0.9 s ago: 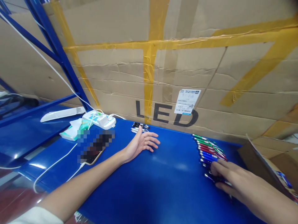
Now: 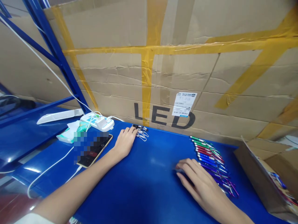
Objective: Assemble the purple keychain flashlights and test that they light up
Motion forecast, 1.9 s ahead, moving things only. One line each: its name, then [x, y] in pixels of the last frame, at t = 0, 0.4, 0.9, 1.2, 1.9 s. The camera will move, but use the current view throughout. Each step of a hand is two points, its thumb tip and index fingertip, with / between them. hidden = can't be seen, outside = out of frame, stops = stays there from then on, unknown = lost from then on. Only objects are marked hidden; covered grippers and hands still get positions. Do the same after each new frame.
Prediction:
silver keychain flashlight: hidden hidden hidden [154, 155] [166, 168]
left hand: [133, 134]/[138, 131] [133, 135]/[137, 132] [136, 136]/[137, 136] [154, 155]/[157, 154] [163, 169]/[168, 169]
right hand: [180, 173]/[175, 169] [176, 181]/[170, 177] [175, 182]/[169, 176] [174, 180]/[169, 172] [175, 170]/[173, 174]

